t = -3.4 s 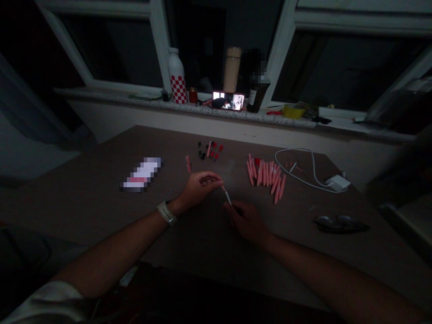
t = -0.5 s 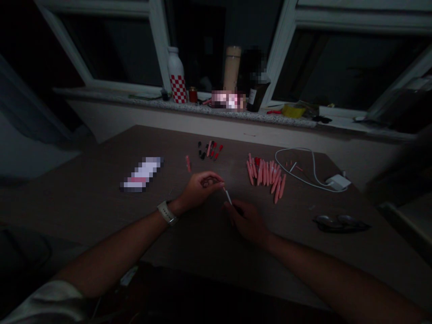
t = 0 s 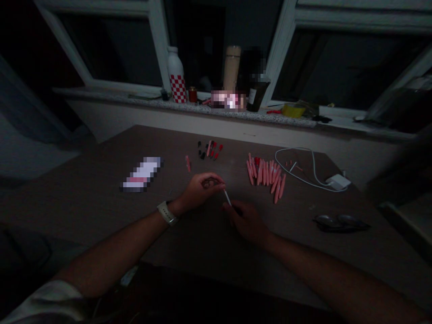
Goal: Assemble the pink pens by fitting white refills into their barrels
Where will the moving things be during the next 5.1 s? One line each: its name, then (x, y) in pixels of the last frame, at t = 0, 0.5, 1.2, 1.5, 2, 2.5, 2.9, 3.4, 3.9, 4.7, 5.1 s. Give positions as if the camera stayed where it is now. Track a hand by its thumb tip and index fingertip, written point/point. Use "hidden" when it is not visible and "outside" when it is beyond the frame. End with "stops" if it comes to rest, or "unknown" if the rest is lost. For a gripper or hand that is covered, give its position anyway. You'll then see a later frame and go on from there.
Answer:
right hand: (224, 205)/(223, 215) (225, 204)/(223, 214) (225, 205)/(224, 215) (225, 204)/(224, 216) (225, 205)/(222, 213) (225, 204)/(223, 214) (226, 202)/(222, 210) (230, 198)/(223, 206) (234, 194)/(225, 200) (229, 199)/(222, 202) (231, 197)/(222, 203)

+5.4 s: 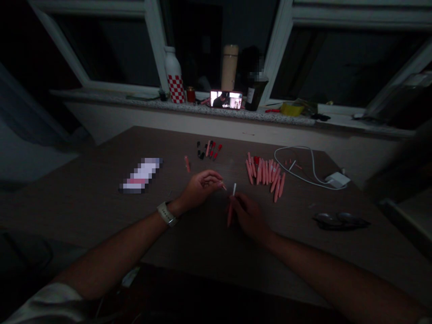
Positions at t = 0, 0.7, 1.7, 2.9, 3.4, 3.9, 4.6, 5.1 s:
thin pink-tipped pen refill: (223, 186) (224, 191) (220, 185) (202, 164) hidden hidden hidden hidden
pink pen barrel: (187, 164) (187, 164) (187, 164) hidden (187, 160) (215, 176) (216, 180) (216, 182)
left hand: (223, 185)/(221, 180) (228, 195)/(225, 190) (220, 182)/(216, 179) (203, 167)/(201, 162) (194, 165)/(192, 165) (219, 179)/(216, 179) (220, 183)/(217, 184) (220, 184)/(216, 185)

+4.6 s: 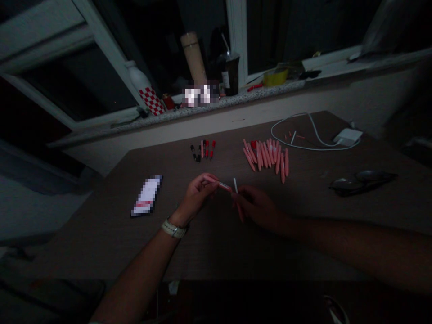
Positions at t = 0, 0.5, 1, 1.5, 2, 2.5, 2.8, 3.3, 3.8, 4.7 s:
pink pen barrel: (214, 181) (214, 183) (214, 184) (228, 194) (231, 196) (232, 194) (231, 193) (230, 192) (227, 189) (219, 185)
left hand: (218, 184)/(216, 185) (219, 184)/(216, 186) (219, 185)/(215, 186) (227, 198)/(227, 193) (230, 201)/(233, 196) (231, 202)/(234, 196) (231, 200)/(233, 194) (231, 203)/(233, 193) (228, 196)/(229, 189) (220, 187)/(220, 184)
right hand: (232, 195)/(234, 204) (232, 195)/(233, 205) (234, 193)/(233, 199) (241, 187)/(239, 191) (240, 187)/(239, 190) (238, 190)/(235, 192) (236, 191)/(232, 192) (236, 193)/(230, 194) (236, 192)/(232, 197) (235, 195)/(228, 195)

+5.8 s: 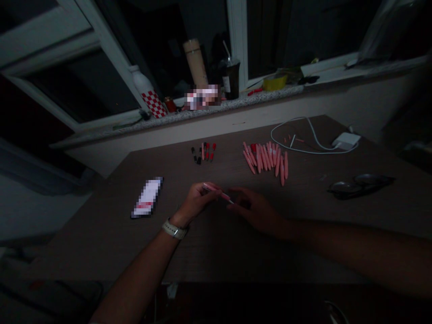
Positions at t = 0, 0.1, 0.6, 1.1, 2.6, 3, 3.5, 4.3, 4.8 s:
pink pen barrel with white end: (235, 205) (236, 206) (234, 207) (233, 201) (235, 200) (235, 199) (237, 195) (246, 192) (244, 193)
left hand: (222, 192)/(221, 193) (222, 191)/(221, 194) (230, 199)/(229, 202) (224, 188)/(225, 193) (225, 194)/(223, 194) (222, 191)/(220, 192) (215, 190)/(214, 187) (227, 197)/(227, 192) (225, 192)/(224, 190)
right hand: (228, 208)/(227, 193) (228, 209)/(227, 194) (228, 210)/(226, 197) (229, 202)/(229, 195) (227, 202)/(233, 199) (230, 197)/(228, 200) (238, 195)/(235, 197) (233, 190)/(234, 198) (231, 195)/(229, 200)

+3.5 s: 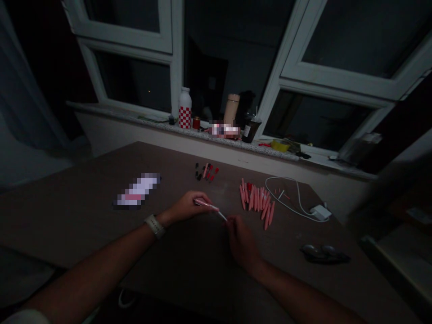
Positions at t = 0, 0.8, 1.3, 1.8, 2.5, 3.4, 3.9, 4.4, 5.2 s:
pink pen barrel with white end: (227, 221) (238, 221) (236, 221) (235, 221) (235, 222) (237, 223) (241, 223) (236, 218) (230, 211)
pink pen barrel: (209, 206) (212, 210) (215, 206) (214, 202) (215, 202) (215, 204) (213, 212) (216, 208) (216, 217)
left hand: (213, 209)/(211, 206) (221, 219)/(220, 214) (220, 214)/(220, 212) (219, 203)/(217, 206) (219, 201)/(217, 208) (221, 209)/(219, 211) (222, 219)/(221, 217) (221, 213)/(222, 211) (221, 222)/(222, 220)

